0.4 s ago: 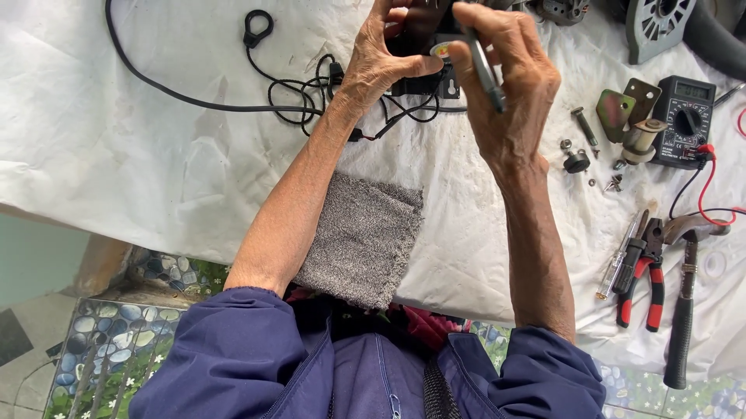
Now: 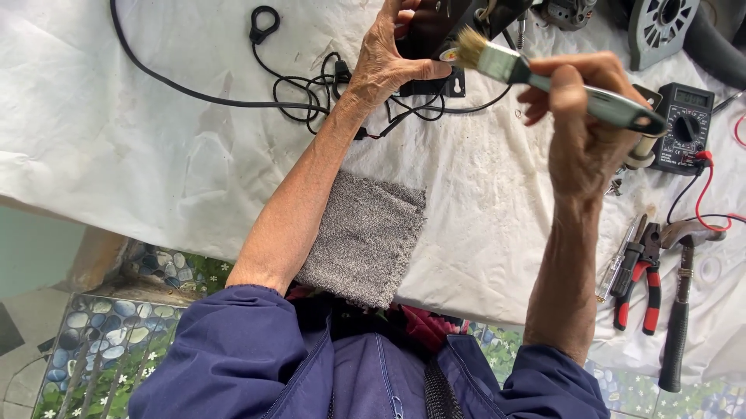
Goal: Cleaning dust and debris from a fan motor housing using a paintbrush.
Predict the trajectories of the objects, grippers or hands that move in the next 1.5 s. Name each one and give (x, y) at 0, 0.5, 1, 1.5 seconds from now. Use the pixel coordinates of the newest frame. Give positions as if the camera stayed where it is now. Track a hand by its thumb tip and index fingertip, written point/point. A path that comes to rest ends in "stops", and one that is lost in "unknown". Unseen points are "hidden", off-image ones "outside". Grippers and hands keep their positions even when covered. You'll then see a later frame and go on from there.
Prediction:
paintbrush with grey-black handle: (548, 81) (566, 103) (517, 135) (500, 147)
right hand: (563, 68)/(544, 68) (582, 89)/(560, 94) (515, 156)/(501, 139) (518, 157)/(498, 137)

